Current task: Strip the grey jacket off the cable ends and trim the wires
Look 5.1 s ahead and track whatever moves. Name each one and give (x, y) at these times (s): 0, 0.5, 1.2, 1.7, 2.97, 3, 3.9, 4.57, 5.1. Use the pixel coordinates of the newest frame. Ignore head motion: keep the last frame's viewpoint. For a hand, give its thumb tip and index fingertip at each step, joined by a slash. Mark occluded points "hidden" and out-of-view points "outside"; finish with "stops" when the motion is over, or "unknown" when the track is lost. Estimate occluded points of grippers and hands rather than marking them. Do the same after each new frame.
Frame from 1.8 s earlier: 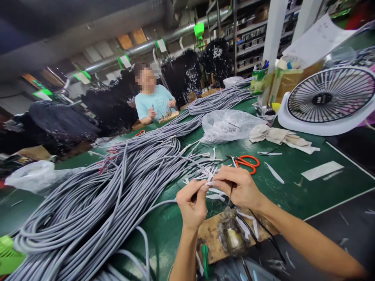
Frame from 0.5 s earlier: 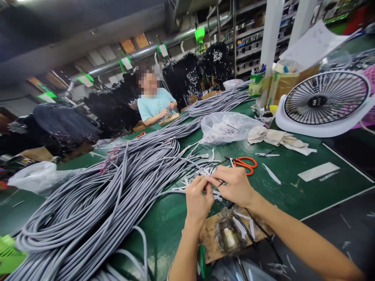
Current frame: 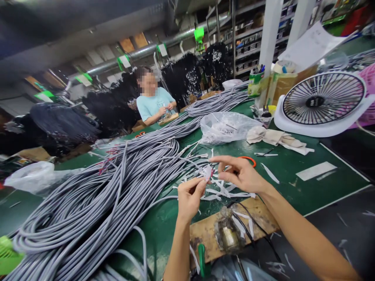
grey cable: (169, 197) (168, 199) (171, 205) (179, 201) (163, 207) (163, 207) (169, 206) (168, 206) (171, 208)
orange-handled scissors: (247, 161) (247, 161) (247, 161) hidden (228, 171) (227, 174) (220, 168) (215, 170) (213, 172)
left hand: (204, 181)/(209, 185) (207, 181)/(210, 177) (207, 181)/(211, 177) (214, 184)/(221, 181) (199, 182)/(198, 190) (199, 182)/(198, 191) (205, 178)/(202, 166) (193, 173)/(198, 171) (206, 176)/(205, 179)
right hand: (218, 174)/(210, 163) (210, 178)/(213, 181) (217, 170)/(225, 175) (223, 159)/(230, 164) (226, 174)/(226, 171) (222, 177)/(223, 174) (209, 177)/(214, 171) (203, 172)/(209, 171) (202, 176)/(207, 171)

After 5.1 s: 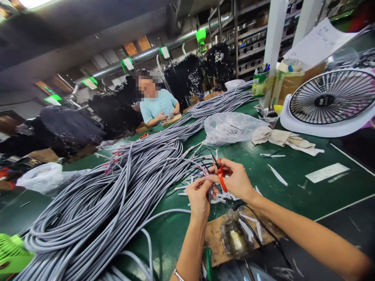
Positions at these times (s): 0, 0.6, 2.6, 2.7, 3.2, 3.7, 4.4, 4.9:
grey cable: (178, 210) (176, 213) outside hidden hidden hidden hidden hidden
orange-handled scissors: (220, 173) (221, 169) (253, 163) stops
grey cable: hidden hidden hidden hidden hidden (120, 183) (180, 208) (188, 211)
left hand: (213, 178)/(212, 180) (208, 182)/(203, 183) outside (176, 255)/(180, 248) (167, 204)/(160, 208) (117, 191)/(121, 194) (220, 170)/(222, 164) (222, 177)/(224, 169)
right hand: (209, 177)/(213, 172) (209, 175)/(219, 174) (249, 181)/(246, 181) (251, 181)/(250, 182) (271, 179)/(270, 181) (250, 172)/(239, 167) (224, 158)/(219, 157) (228, 153)/(228, 158)

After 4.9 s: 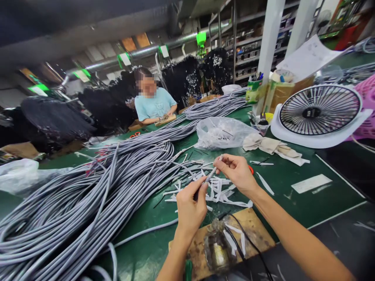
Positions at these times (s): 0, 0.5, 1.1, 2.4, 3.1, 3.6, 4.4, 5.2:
grey cable: (167, 224) (167, 226) (163, 226) (160, 228) (158, 222) (158, 221) (156, 221) (154, 222)
left hand: (207, 186)/(210, 177) (205, 186)/(207, 176) (198, 185)/(199, 174) (199, 188)/(198, 182) (198, 186)/(197, 181) (201, 188)/(201, 182) (199, 188)/(202, 183) (189, 173)/(192, 172)
right hand: (214, 161)/(215, 166) (211, 166)/(212, 174) (203, 181)/(199, 181) (205, 184)/(203, 186) (207, 182)/(206, 184) (204, 183)/(205, 191) (204, 184)/(204, 188) (204, 180)/(202, 184)

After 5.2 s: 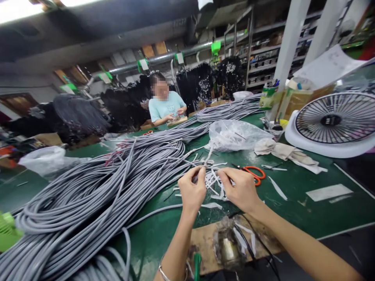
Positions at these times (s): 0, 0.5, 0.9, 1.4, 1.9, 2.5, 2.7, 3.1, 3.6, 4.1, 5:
grey cable: (171, 207) (177, 206) (178, 206) (180, 205) (180, 205) (181, 208) (181, 209) (182, 208) (177, 208) (173, 207) (176, 214)
left hand: (205, 166)/(207, 166) (212, 175)/(215, 172) (213, 176)/(214, 171) (216, 176)/(217, 171) (216, 178)/(217, 168) (209, 173)/(212, 170) (212, 176)/(215, 172) (216, 177)/(217, 172) (212, 178)/(214, 169) (201, 173)/(208, 177) (207, 173)/(211, 182)
right hand: (219, 174)/(217, 177) (219, 173)/(218, 178) (221, 171)/(222, 180) (222, 172)/(222, 182) (222, 170)/(221, 179) (221, 173)/(220, 179) (220, 174)/(218, 181) (221, 178)/(219, 180) (220, 184)/(217, 186) (218, 164)/(218, 166) (215, 176)/(215, 180)

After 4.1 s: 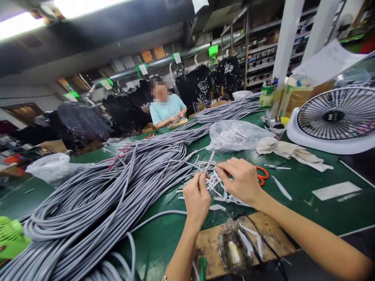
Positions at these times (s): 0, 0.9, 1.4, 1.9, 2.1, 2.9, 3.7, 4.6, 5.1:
grey cable: (175, 212) (178, 219) (180, 223) (179, 218) (180, 217) (181, 218) (177, 220) (182, 218) (177, 225)
left hand: (202, 176)/(209, 180) (207, 176)/(212, 185) (213, 178)/(218, 182) (213, 178)/(215, 173) (214, 179)/(215, 173) (214, 180)/(216, 175) (210, 174)/(212, 176) (218, 178)/(218, 177) (216, 180)/(219, 183)
right hand: (218, 167)/(218, 168) (216, 179)/(216, 183) (220, 185)/(215, 185) (224, 178)/(222, 178) (224, 178)/(222, 178) (224, 180)/(221, 181) (213, 216)/(215, 218) (221, 178)/(220, 184) (221, 179)/(220, 189)

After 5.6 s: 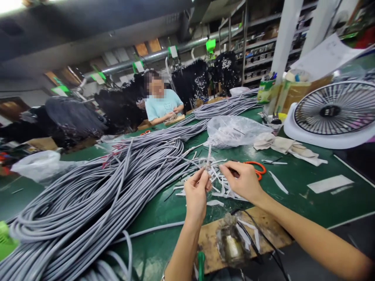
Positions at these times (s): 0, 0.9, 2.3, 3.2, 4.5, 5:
grey cable: (174, 224) (185, 221) (184, 224) (175, 214) (176, 210) (179, 214)
left hand: (211, 171)/(211, 168) (220, 175)/(216, 166) (207, 172)/(217, 180) (213, 179)/(213, 171) (212, 175)/(213, 171) (213, 175)/(216, 176)
right hand: (223, 169)/(222, 174) (218, 172)/(220, 169) (218, 182)/(222, 162) (222, 169)/(221, 173) (248, 195)/(243, 199) (222, 172)/(222, 174)

